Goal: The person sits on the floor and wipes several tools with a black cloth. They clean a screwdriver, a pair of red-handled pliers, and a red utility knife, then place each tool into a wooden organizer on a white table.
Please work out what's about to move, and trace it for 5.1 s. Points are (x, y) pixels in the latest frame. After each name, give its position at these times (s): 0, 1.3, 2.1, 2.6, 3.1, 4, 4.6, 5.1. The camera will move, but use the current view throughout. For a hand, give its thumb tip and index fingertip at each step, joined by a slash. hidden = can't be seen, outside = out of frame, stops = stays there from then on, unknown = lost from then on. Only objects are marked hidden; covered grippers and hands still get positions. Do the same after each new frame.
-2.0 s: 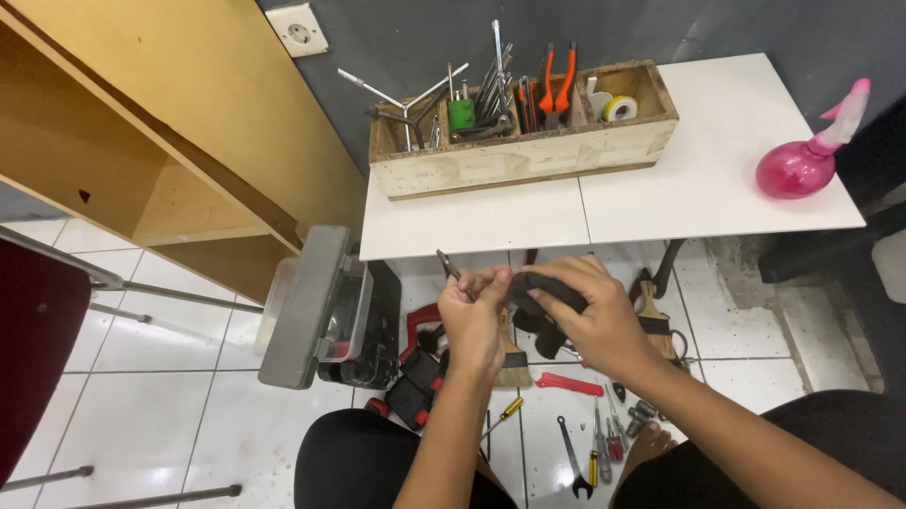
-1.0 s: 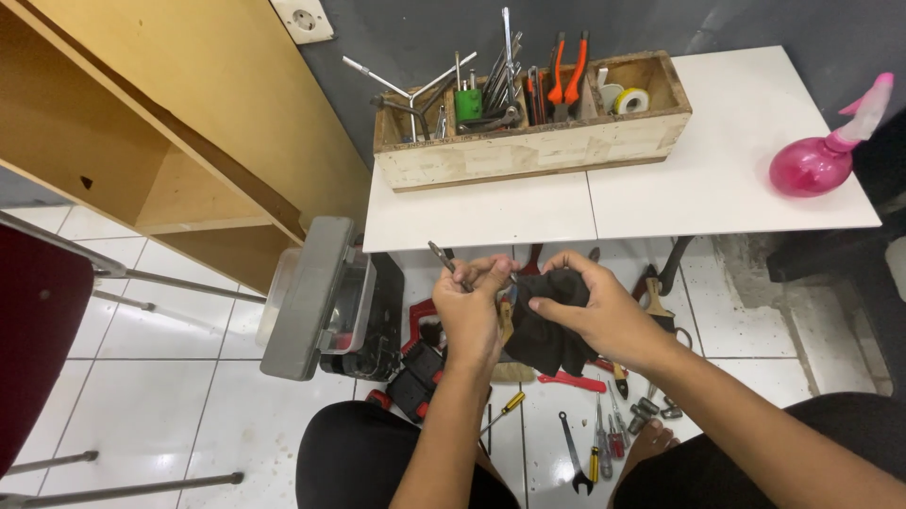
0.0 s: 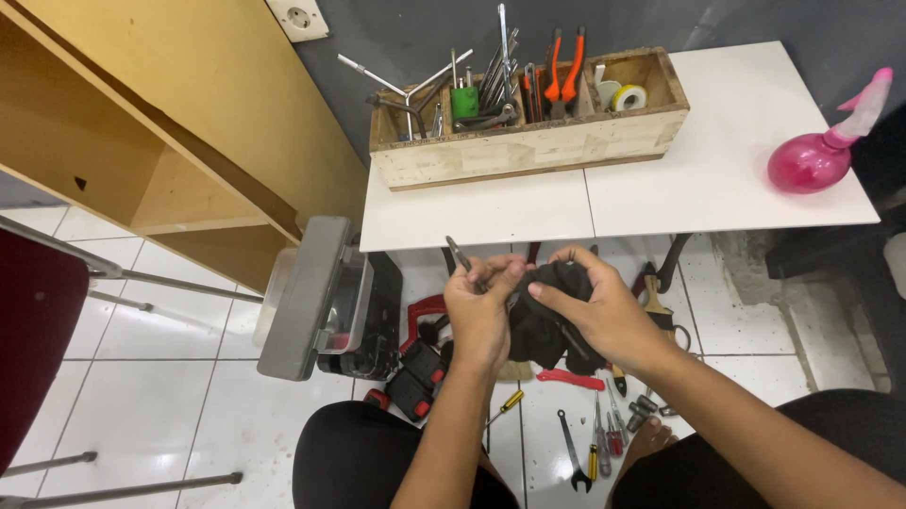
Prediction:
black cloth: (549, 314) (546, 310) (592, 305) (587, 310) (561, 311) (567, 312) (550, 297) (560, 306)
bunch of thin dark metal tools: (470, 273) (504, 270) (488, 281) (539, 300) (524, 286) (532, 288) (532, 280) (553, 277)
left hand: (525, 259)/(483, 279) (514, 256)/(540, 282) (486, 248)/(500, 275) (556, 294)/(559, 316) (533, 266)/(551, 252) (549, 273)/(559, 292) (577, 313)/(554, 274) (576, 331)/(556, 300)
right hand: (523, 292)/(535, 279) (530, 313)/(533, 298) (571, 265)/(574, 260) (552, 268)/(547, 265) (528, 383)/(524, 251) (526, 368)/(525, 250) (553, 268)/(533, 251) (550, 283)/(540, 260)

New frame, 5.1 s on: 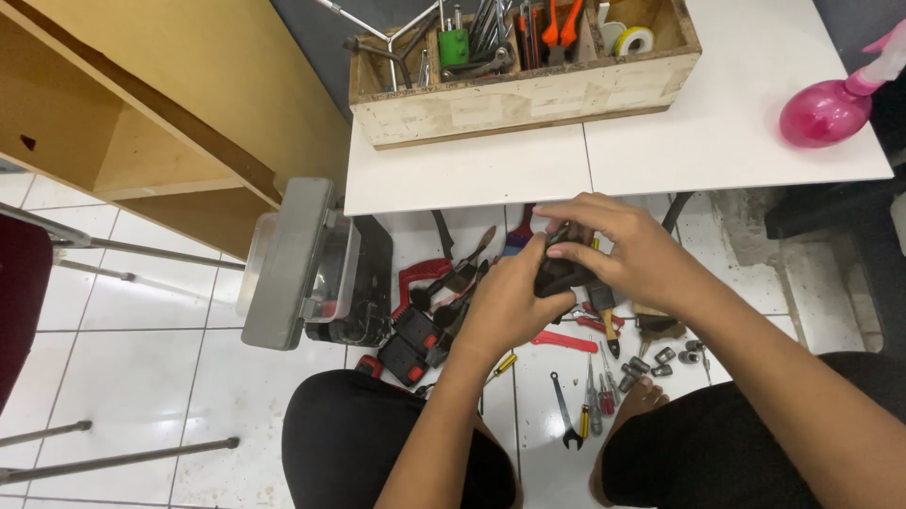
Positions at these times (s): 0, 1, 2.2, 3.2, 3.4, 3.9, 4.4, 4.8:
black cloth: (559, 271) (563, 273) (537, 268) (529, 255) (518, 252) (532, 269) stops
bunch of thin dark metal tools: (552, 240) (565, 228) (548, 221) (624, 53) outside (581, 0) (571, 38) (559, 44)
left hand: (575, 297)/(554, 265) (574, 294)/(556, 288) (544, 273)/(531, 265) (525, 270)/(502, 227) (515, 273)/(510, 238) (503, 292)/(525, 264) (515, 291)/(529, 261) (513, 289)/(528, 262)
right hand: (549, 246)/(538, 222) (566, 234)/(563, 191) (547, 223)/(545, 215) (637, 47)/(629, 39) outside outside (565, 44)/(558, 31) (557, 60)/(555, 47)

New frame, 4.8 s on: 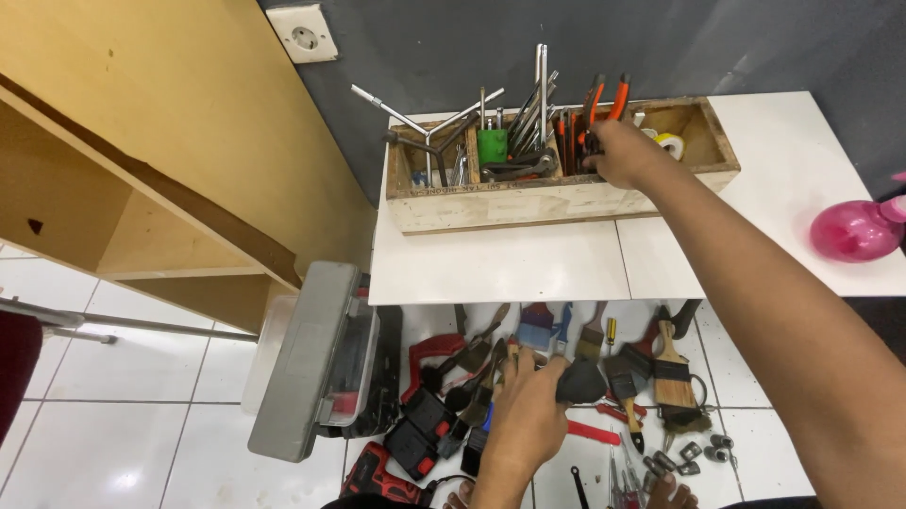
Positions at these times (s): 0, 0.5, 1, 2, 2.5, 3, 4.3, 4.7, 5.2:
black cloth: (579, 382) (581, 381) (570, 362) (579, 436) (549, 395) (542, 397) (579, 348) (599, 387) (543, 364)
red-handled pliers: (607, 409) (607, 409) (607, 409) (607, 409) (607, 409) (608, 397) (680, 345) (641, 401) (612, 427)
small paintbrush with black-tipped wooden handle: (627, 402) (627, 402) (627, 402) (622, 401) (587, 409) (563, 433) stops
left hand: (554, 402)/(568, 370) (556, 401)/(569, 367) (571, 384)/(561, 365) (597, 446)/(580, 434) (560, 395)/(554, 391) (554, 394)/(545, 390) (583, 336)/(557, 298) (596, 399)/(599, 362) (550, 355)/(527, 332)
right hand: (590, 161)/(586, 147) (589, 162)/(596, 148) (658, 147)/(657, 150) (616, 425)/(629, 418) (588, 441)/(596, 428) (591, 423)/(595, 404) (679, 417)/(698, 350) (625, 454)/(629, 409) (608, 472)/(620, 451)

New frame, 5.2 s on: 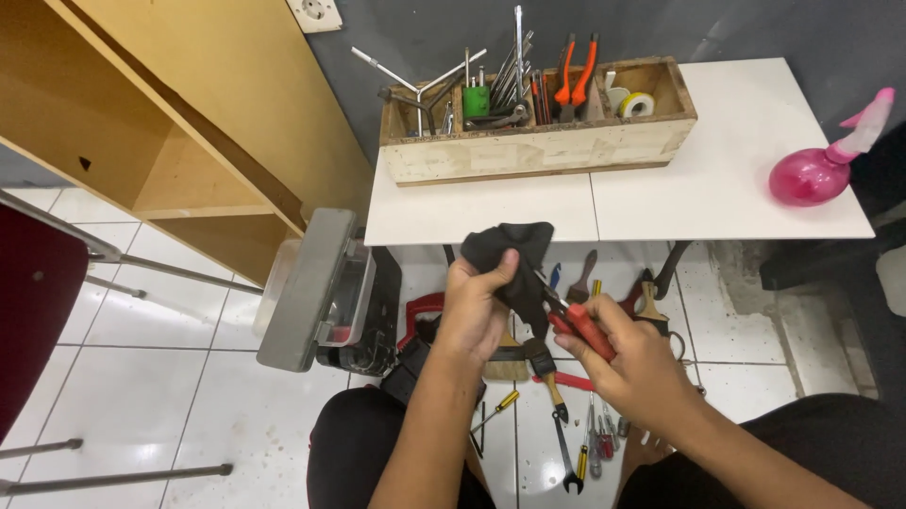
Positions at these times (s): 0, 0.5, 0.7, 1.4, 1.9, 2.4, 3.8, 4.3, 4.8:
black cloth: (511, 264) (536, 280) (545, 281) (541, 286) (548, 284) (539, 278) (500, 251) (557, 284) (548, 292)
red-handled pliers: (565, 312) (584, 302) (592, 299) (577, 298) (586, 288) (591, 283) (579, 300) (598, 316) (600, 318)
left hand: (515, 254)/(500, 242) (526, 269)/(545, 263) (571, 311)/(563, 277) (576, 327)/(576, 317) (590, 338)/(586, 313) (545, 286)/(553, 272) (498, 244)/(510, 234) (548, 277)/(569, 272) (543, 274)/(531, 271)
right hand: (559, 346)/(572, 334) (583, 333)/(584, 334) (589, 322)/(590, 326) (576, 316)/(565, 327) (585, 306)/(577, 320) (602, 292)/(590, 308) (583, 326)/(578, 338) (603, 299)/(595, 330) (591, 313)/(589, 354)

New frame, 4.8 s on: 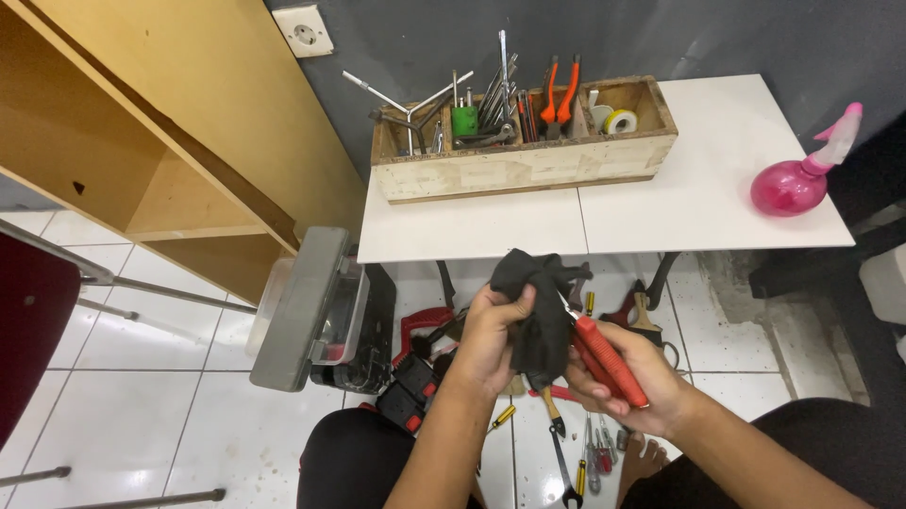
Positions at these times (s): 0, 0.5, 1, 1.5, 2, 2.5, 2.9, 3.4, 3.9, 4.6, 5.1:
black cloth: (538, 305) (533, 291) (520, 298) (532, 291) (546, 292) (525, 293) (514, 288) (463, 271) (550, 308) (513, 300) (494, 285)
red-handled pliers: (585, 329) (591, 328) (573, 335) (577, 333) (589, 311) (570, 321) (566, 319) (567, 326) (596, 339) (565, 341) (567, 337)
left hand: (532, 287)/(521, 285) (522, 286)/(518, 284) (518, 281)/(507, 272) (530, 301)/(533, 269) (535, 296)/(556, 290) (529, 279)/(537, 267) (515, 272)/(523, 260) (448, 253)/(452, 245) (543, 306)/(552, 299) (522, 282)/(520, 268) (488, 259)/(489, 256)
right hand: (580, 325)/(579, 366) (608, 340)/(589, 373) (577, 339)/(569, 380) (546, 367)/(577, 354) (567, 343)/(606, 348) (566, 347)/(590, 321) (570, 344)/(594, 322) (571, 356)/(596, 329) (607, 360)/(590, 382) (559, 342)/(578, 378) (551, 368)/(575, 379)

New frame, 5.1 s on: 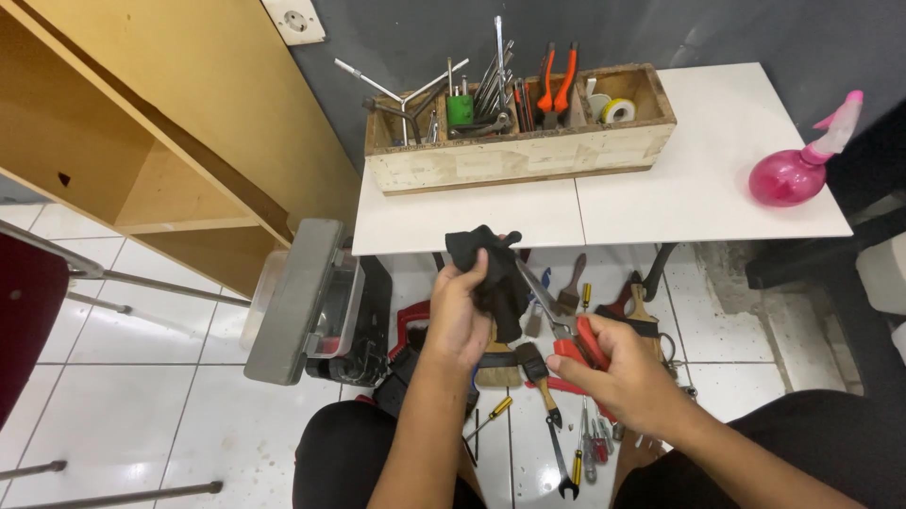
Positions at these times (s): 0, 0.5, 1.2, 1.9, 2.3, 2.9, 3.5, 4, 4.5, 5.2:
black cloth: (491, 277) (546, 306) (511, 290) (541, 309) (504, 291) (525, 298) (541, 311) (504, 293) (539, 327) (518, 300)
red-handled pliers: (565, 329) (586, 319) (562, 338) (586, 331) (558, 345) (580, 339) (574, 321) (550, 355) (583, 340) (555, 338)
left hand: (485, 251)/(486, 248) (566, 302)/(576, 288) (511, 264)/(521, 256) (555, 305)/(590, 302) (505, 265)/(513, 260) (437, 258)/(571, 253) (548, 289)/(562, 286) (479, 256)/(492, 259) (541, 305)/(561, 305) (511, 265)/(522, 272)
right hand: (548, 361)/(572, 372) (598, 319)/(579, 374) (570, 338)/(575, 393) (601, 336)/(580, 385) (562, 341)/(568, 396) (598, 355)/(578, 394) (576, 322)/(572, 380) (541, 370)/(553, 397) (597, 350)/(577, 398) (541, 339)/(561, 389)

